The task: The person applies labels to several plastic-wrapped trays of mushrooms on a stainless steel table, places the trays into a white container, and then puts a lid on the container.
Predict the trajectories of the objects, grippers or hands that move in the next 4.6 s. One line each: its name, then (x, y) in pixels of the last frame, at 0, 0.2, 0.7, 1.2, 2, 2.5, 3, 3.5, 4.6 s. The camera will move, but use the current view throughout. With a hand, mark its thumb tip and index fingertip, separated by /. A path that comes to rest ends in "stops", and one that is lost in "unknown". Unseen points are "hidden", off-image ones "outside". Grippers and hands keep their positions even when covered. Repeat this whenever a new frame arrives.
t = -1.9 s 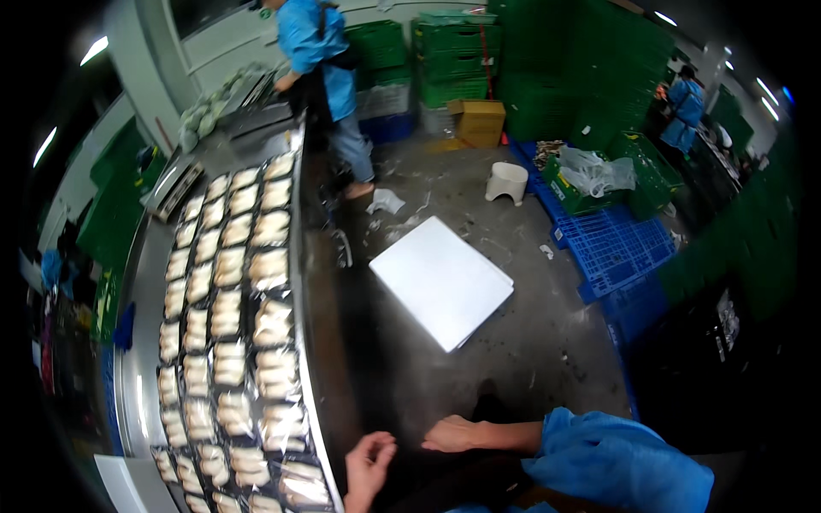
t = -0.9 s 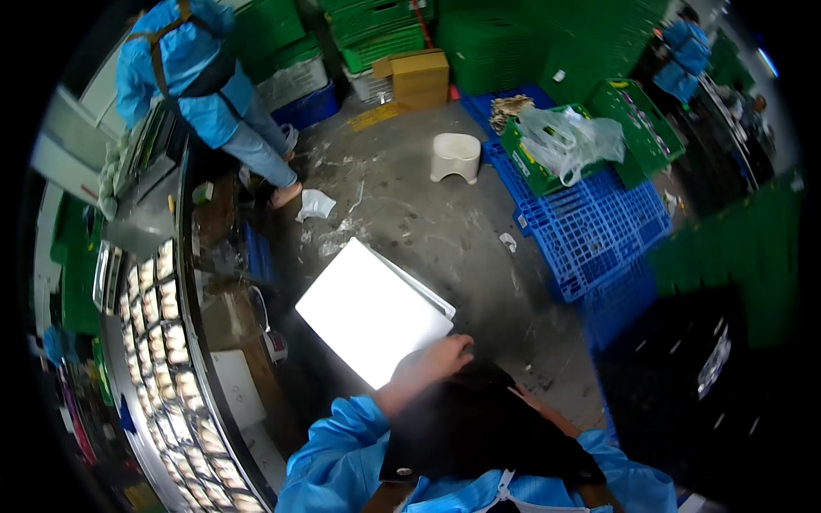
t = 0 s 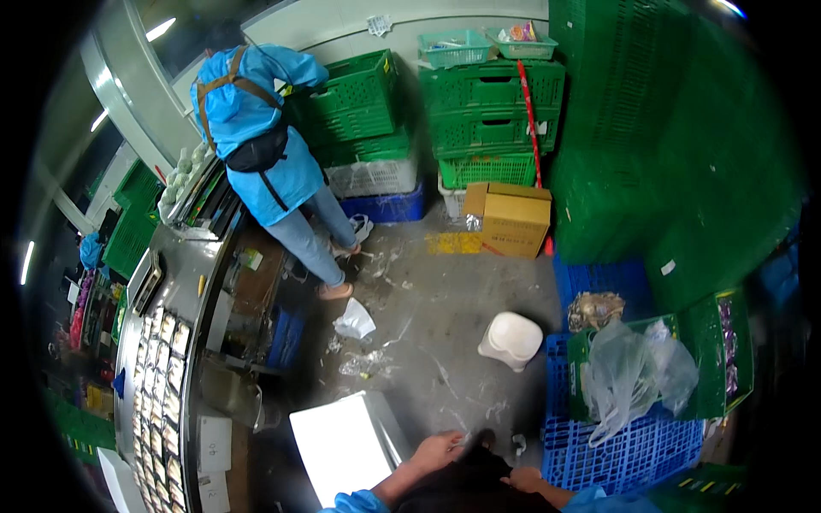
blue and white label roll: hidden hidden (434, 55) (434, 55) (434, 55) (434, 55) (435, 39) (420, 68) (417, 102)
left hand: (463, 448)/(461, 436) (453, 422)/(449, 413) (440, 243)/(441, 234) (395, 203)/(392, 202) (421, 87)/(416, 84) (432, 92)/(432, 91) (422, 99)/(421, 99) (421, 68)/(414, 67) (407, 97)/(412, 99)
right hand: (500, 481)/(518, 486) (504, 454)/(522, 458) (476, 315)/(483, 304) (455, 42)/(454, 39) (442, 37)/(439, 35) (455, 58)/(450, 56) (435, 43)/(436, 34) (419, 77)/(425, 57) (432, 72)/(431, 70)

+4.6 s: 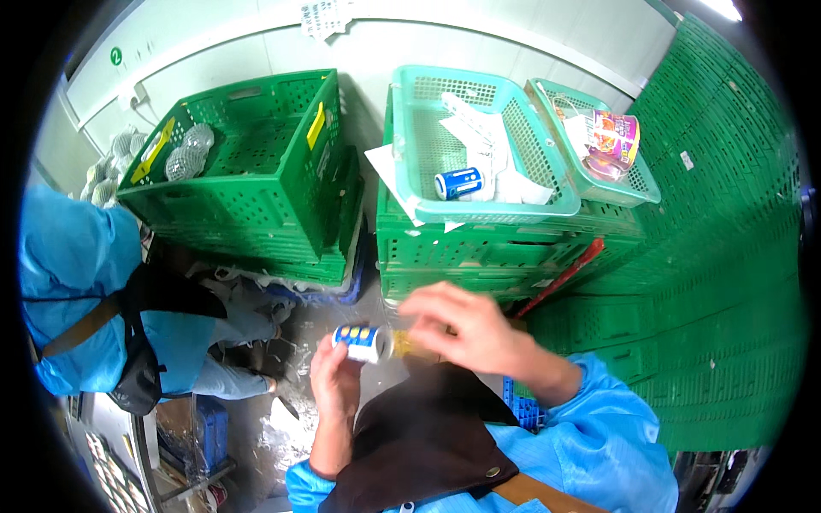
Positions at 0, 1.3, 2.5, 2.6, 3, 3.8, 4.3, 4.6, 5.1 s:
blue and white label roll: (362, 342) (380, 377) (396, 377) (398, 374) (393, 378) (338, 500) outside outside outside
white sticker sheet marked 42: (498, 171) (498, 171) (545, 52) (555, 48) (521, 44) outside outside outside hidden
long narrow white sticker strip: (476, 126) (463, 151) (476, 152) (476, 152) (476, 152) hidden hidden hidden hidden
left hand: (338, 345)/(349, 330) (361, 371)/(369, 359) (377, 371)/(388, 355) (379, 369)/(388, 353) (366, 361)/(377, 362) (300, 495)/(316, 491) outside outside outside
right hand: (414, 332)/(411, 313) (455, 130)/(451, 137) (560, 62)/(560, 60) (572, 60)/(570, 61) (552, 56)/(546, 57) (256, 412)/(242, 399) outside outside unknown

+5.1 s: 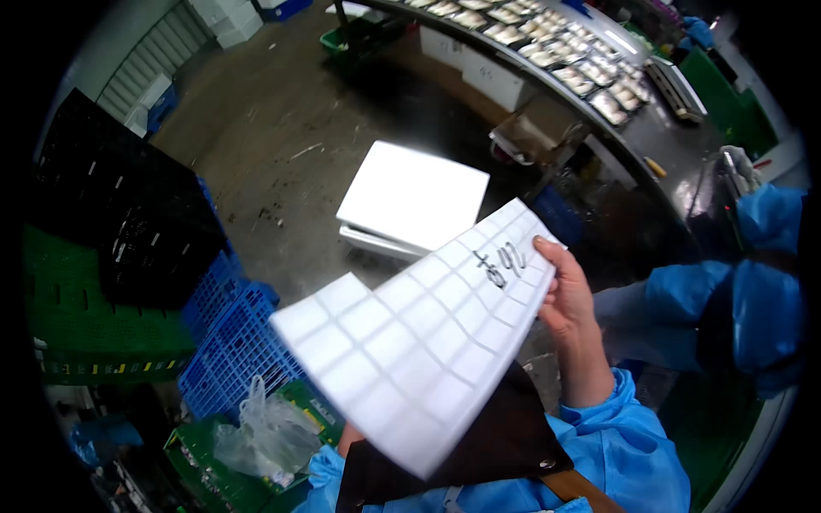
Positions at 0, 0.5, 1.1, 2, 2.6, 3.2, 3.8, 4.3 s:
blue and white label roll: (359, 342) (289, 237) (221, 149) (253, 64) (245, 50) stops
white sticker sheet marked 42: (423, 327) (285, 179) (183, 88) stops
left hand: (352, 337)/(368, 327) (281, 229)/(290, 224) (218, 142)/(223, 141) (254, 60)/(263, 61) (249, 43)/(259, 49) (244, 48)/(256, 54) (241, 49)/(249, 52) (237, 55)/(245, 50)
right hand: (538, 241)/(521, 243) (345, 119)/(334, 135) (218, 147)/(227, 151) (248, 64)/(255, 53) (241, 54)/(247, 41) (232, 59)/(240, 45) (244, 53)/(250, 55) (244, 54)/(253, 54)

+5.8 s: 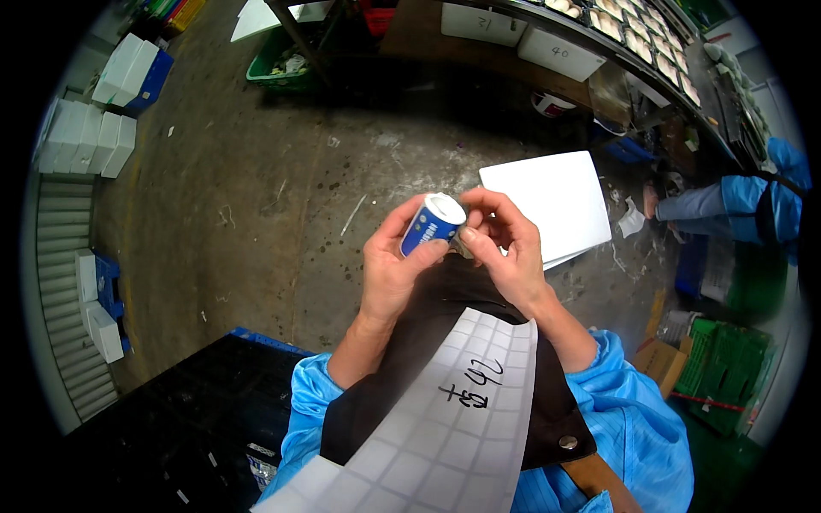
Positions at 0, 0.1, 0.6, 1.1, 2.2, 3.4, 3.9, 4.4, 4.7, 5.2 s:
blue and white label roll: (432, 226) (435, 230) (439, 217) (442, 222) (450, 213) (450, 223) (442, 218) (418, 217) (407, 220) (399, 231)
left hand: (444, 244)/(432, 199) (449, 247)/(433, 199) (432, 231)/(432, 201) (430, 224)/(437, 208) (448, 241)/(438, 196) (450, 222)/(450, 197) (439, 213)/(441, 192) (407, 203)/(424, 196) (401, 206)/(413, 202) (392, 214)/(400, 212)
right hand: (461, 238)/(464, 206) (460, 238)/(463, 211) (468, 240)/(466, 218) (463, 230)/(454, 220) (476, 218)/(464, 214) (481, 229)/(461, 222) (472, 218)/(452, 214) (453, 217)/(446, 196) (437, 218)/(432, 207) (429, 260)/(432, 244)

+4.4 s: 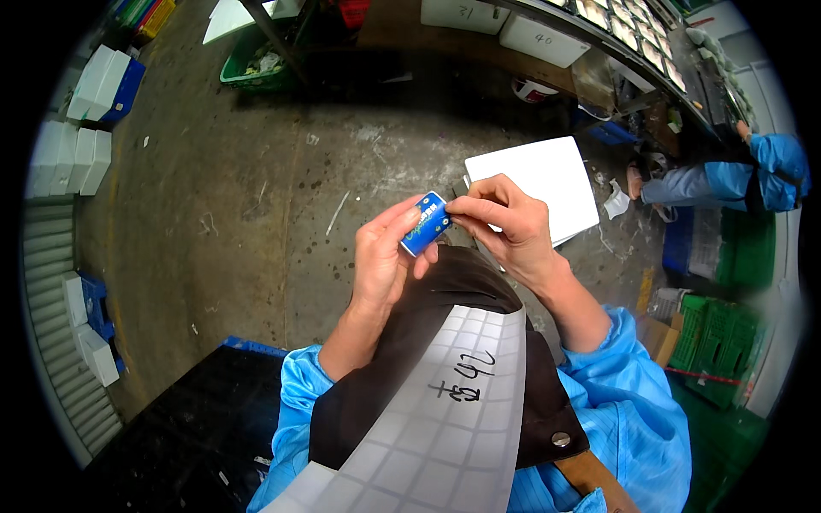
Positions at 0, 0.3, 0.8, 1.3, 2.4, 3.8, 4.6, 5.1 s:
blue and white label roll: (425, 223) (411, 226) (399, 235) (409, 165) (417, 48) (400, 10) (395, 8) (386, 26)
left hand: (413, 209)/(427, 199) (404, 211)/(414, 206) (390, 218)/(398, 214) (399, 152)/(412, 157) (414, 49)/(416, 55) (405, 8)/(411, 10) (400, 6)/(410, 9) (392, 24)/(394, 31)
right hand: (462, 222)/(456, 202) (443, 223)/(438, 212) (436, 266)/(438, 249) (430, 175)/(425, 154) (436, 43)/(429, 29) (412, 7)/(412, 2) (406, 1)/outside (394, 22)/(394, 16)

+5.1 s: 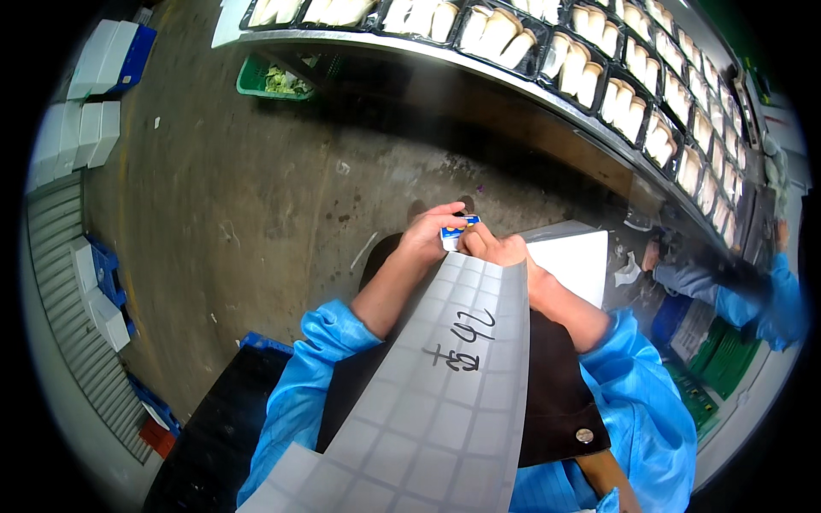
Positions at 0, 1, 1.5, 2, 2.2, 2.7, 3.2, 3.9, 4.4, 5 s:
blue and white label roll: (457, 232) (469, 230) (413, 189) (133, 237) (288, 451) (191, 500) (430, 243) (346, 123) (265, 79) (249, 102)
single blue and white product label: hidden hidden hidden hidden hidden hidden hidden (345, 117) (268, 56) (269, 9)
left hand: (463, 222)/(463, 206) (460, 197)/(468, 203) (398, 167)/(422, 170) (65, 179)/(66, 139) unknown
right hand: (469, 259)/(471, 247) (465, 292)/(466, 279) (448, 325)/(446, 313) (447, 341)/(442, 330) (414, 345)/(408, 336) (425, 385)/(416, 378) (516, 248)/(517, 245) (352, 90)/(340, 70) (265, 22)/(267, 19) (269, 4)/outside

